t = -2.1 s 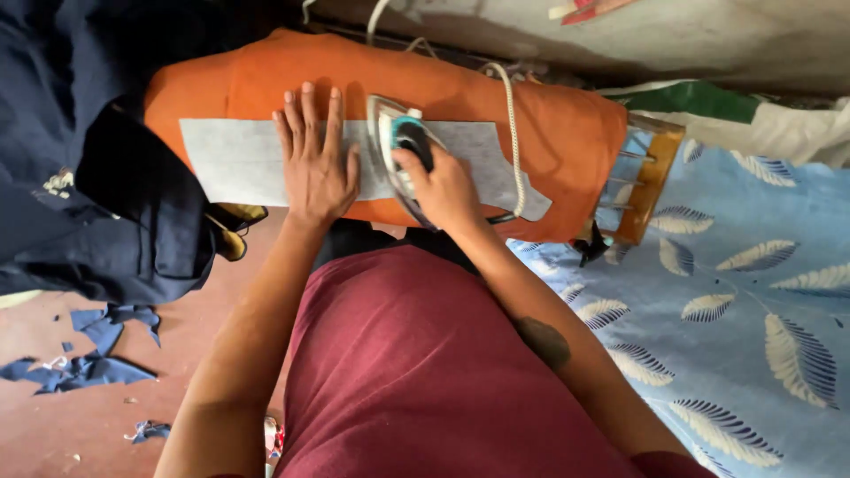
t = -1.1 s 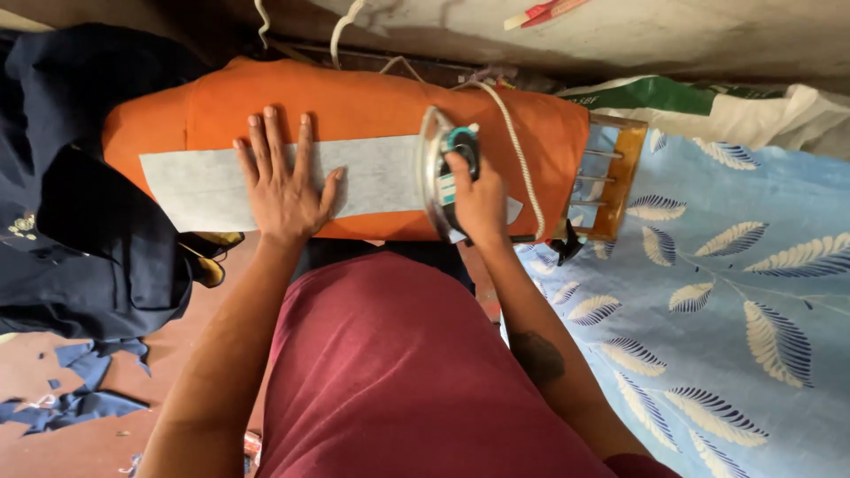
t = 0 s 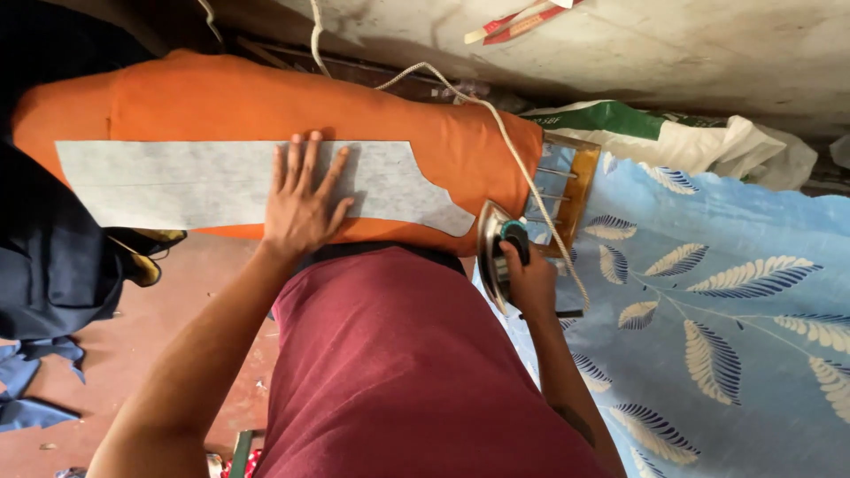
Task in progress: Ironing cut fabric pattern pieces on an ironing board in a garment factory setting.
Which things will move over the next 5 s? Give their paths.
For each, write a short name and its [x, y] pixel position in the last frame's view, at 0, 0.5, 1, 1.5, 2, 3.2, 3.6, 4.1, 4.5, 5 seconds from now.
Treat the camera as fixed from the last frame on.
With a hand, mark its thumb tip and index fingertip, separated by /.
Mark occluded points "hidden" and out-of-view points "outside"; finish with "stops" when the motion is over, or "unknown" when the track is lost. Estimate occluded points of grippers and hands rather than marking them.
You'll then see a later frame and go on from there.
electric iron with teal dial: [503, 255] [491, 230] [331, 198] [208, 186] [273, 178] [426, 188] [536, 238] [517, 240] [468, 231] [397, 186]
navy fabric piece with white interfacing: [259, 183] [363, 173] [348, 169] [348, 169] [348, 169] [355, 187] [287, 211] [185, 213] [297, 205] [273, 212]
left hand: [354, 196]/[347, 149] [434, 199]/[434, 158] [113, 249]/[81, 229] [125, 227]/[111, 211] [204, 172]/[145, 119] [266, 169]/[245, 166] [76, 194]/[88, 191] [338, 204]/[328, 202] [368, 224]/[366, 195] [215, 234]/[152, 245]
right hand: [500, 241]/[512, 254] [496, 232]/[509, 248] [323, 197]/[347, 192] [190, 192]/[226, 179] [267, 182]/[289, 175] [427, 158]/[435, 170] [546, 212]/[539, 230] [527, 224]/[521, 234] [468, 230]/[479, 240] [385, 158]/[403, 166]

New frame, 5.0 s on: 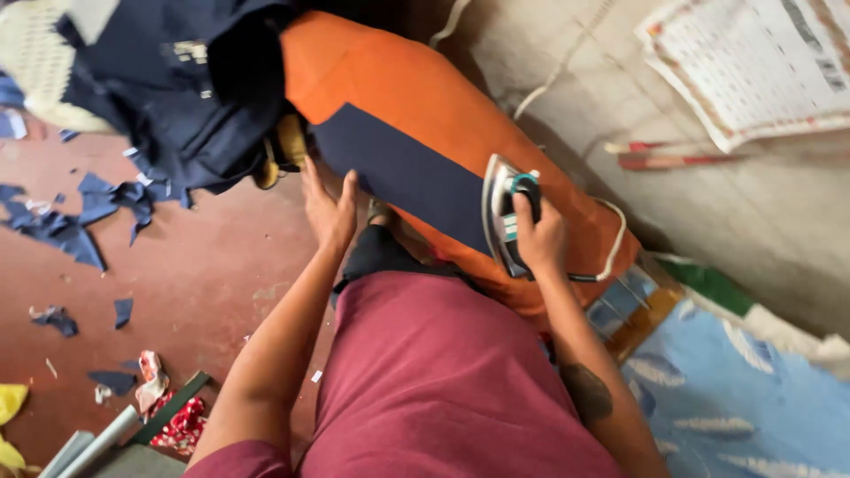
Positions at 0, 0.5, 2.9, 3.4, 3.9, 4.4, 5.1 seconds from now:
electric iron with teal dial: [513, 216] [539, 257] [477, 172] [529, 227] [558, 286] [577, 264] [529, 253]
navy fabric piece with white interfacing: [412, 179] [417, 194] outside stops
navy fabric piece with white interfacing: hidden hidden outside [299, 43] [408, 121] [414, 137] [421, 128]
left hand: [352, 175]/[307, 155] [332, 166]/[324, 185] outside [377, 137]/[387, 115] [442, 220]/[465, 192] [459, 243]/[483, 224] [449, 189]/[464, 182]
right hand: [519, 189]/[525, 205] [550, 236]/[544, 247] [468, 97]/[479, 119] [544, 212]/[543, 223] [569, 283]/[558, 302] [600, 271]/[589, 302] [528, 249]/[535, 278]

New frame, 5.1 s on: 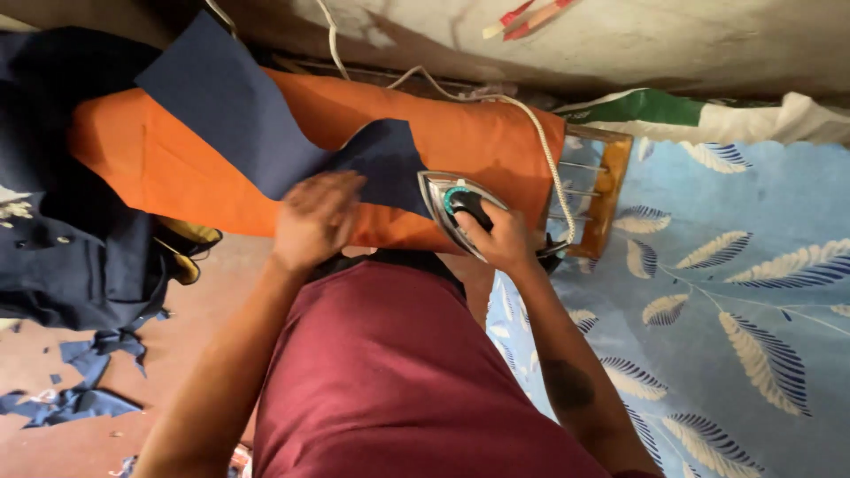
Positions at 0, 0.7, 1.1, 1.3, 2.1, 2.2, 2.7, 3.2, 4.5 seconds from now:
electric iron with teal dial: [462, 210] [418, 186] [391, 165] [393, 170] [341, 141] [338, 139] [304, 140] [321, 139] [400, 160]
navy fabric piece with white interfacing: [292, 153] [275, 136] [270, 138] [271, 157] [277, 149] stops
left hand: [350, 203]/[359, 187] [228, 148]/[160, 122] [263, 161]/[214, 113] [258, 179]/[194, 138] [249, 138]/[195, 92] [250, 139]/[196, 93] [241, 141]/[185, 95] [243, 146]/[186, 102] [335, 156]/[290, 106]
right hand: [459, 209]/[482, 228] [412, 175]/[439, 190] [391, 158]/[420, 179] [391, 165]/[421, 185] [333, 132]/[350, 134] [334, 134]/[363, 146] [296, 132]/[327, 139] [301, 117]/[336, 141] [395, 135]/[412, 157]

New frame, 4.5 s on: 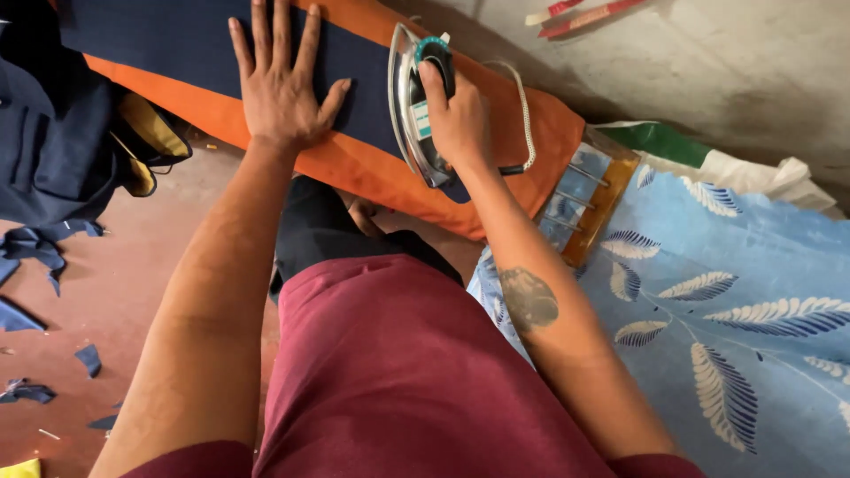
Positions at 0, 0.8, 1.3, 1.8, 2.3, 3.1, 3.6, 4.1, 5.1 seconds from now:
electric iron with teal dial: [424, 104] [472, 193] [342, 110] [272, 28] [320, 83] [471, 179] [494, 212] [481, 201] [445, 129]
left hand: [355, 77]/[317, 4] [334, 69]/outside [247, 25]/outside [228, 5]/outside [300, 100]/[275, 51] [438, 230]/[425, 197] [423, 229]/[399, 199] [369, 179]/[335, 147] [373, 91]/[358, 30]
right hand: [428, 71]/[435, 106] [473, 192]/[484, 207] [328, 118]/[355, 121] [254, 9]/[280, 31] [297, 23]/[329, 42] [458, 155]/[464, 155] [481, 198]/[486, 197] [475, 188]/[486, 192] [459, 108]/[481, 114]

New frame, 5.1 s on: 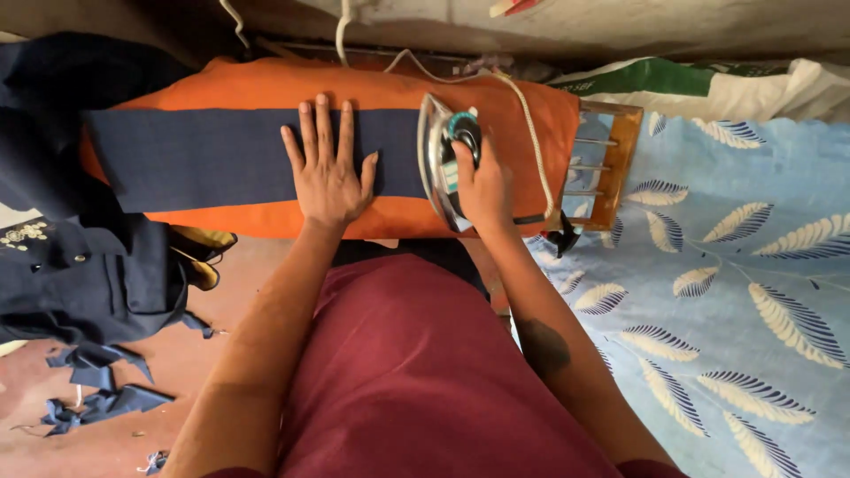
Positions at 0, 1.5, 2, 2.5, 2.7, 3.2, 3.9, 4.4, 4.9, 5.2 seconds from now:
electric iron with teal dial: [450, 161] [496, 202] [461, 174] [535, 186] [559, 175] [557, 180] [557, 192] [442, 212] [391, 206] [357, 203]
navy fabric piece with white interfacing: [272, 157] [272, 157] [272, 157] [272, 157] [272, 157] [462, 147] [356, 159] [318, 175] stops
left hand: [377, 151]/[347, 103] [418, 203]/[407, 167] [400, 197]/[378, 161] [440, 200]/[447, 179] [445, 191]/[455, 174] [498, 165]/[513, 149] [269, 186]/[269, 189] [212, 196]/[214, 204] [155, 206]/[156, 205] [143, 206]/[141, 201]
right hand: [458, 141]/[479, 134] [485, 220]/[502, 208] [450, 188]/[470, 171] [537, 170]/[549, 177] [561, 159]/[569, 165] [563, 157]/[567, 162] [567, 182]/[575, 192] [437, 217]/[463, 214] [385, 211]/[409, 209] [346, 208]/[372, 201]

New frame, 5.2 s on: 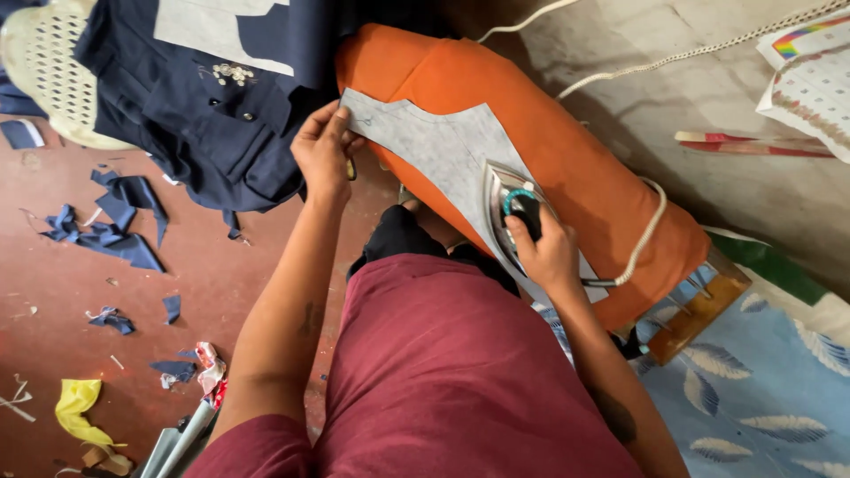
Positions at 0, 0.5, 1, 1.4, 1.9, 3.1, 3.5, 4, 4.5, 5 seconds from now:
electric iron with teal dial: [515, 214] [484, 174] [471, 157] [476, 172] [485, 160] [490, 161] [492, 159] [494, 163] [498, 173] [498, 188]
left hand: [342, 110]/[341, 106] [336, 121]/[327, 102] [413, 173]/[413, 132] [425, 169]/[413, 126] [421, 170]/[413, 128] [415, 171]/[410, 130] [419, 175]/[411, 132] [447, 172]/[434, 120] [452, 173]/[435, 119] [450, 172]/[446, 124]
right hand: [507, 213]/[525, 219] [469, 168]/[491, 177] [466, 156]/[487, 165] [463, 145]/[486, 157] [480, 129]/[498, 143] [503, 125]/[495, 154] [503, 125]/[495, 155] [506, 130]/[503, 140] [510, 147]/[503, 168] [497, 179]/[508, 189]

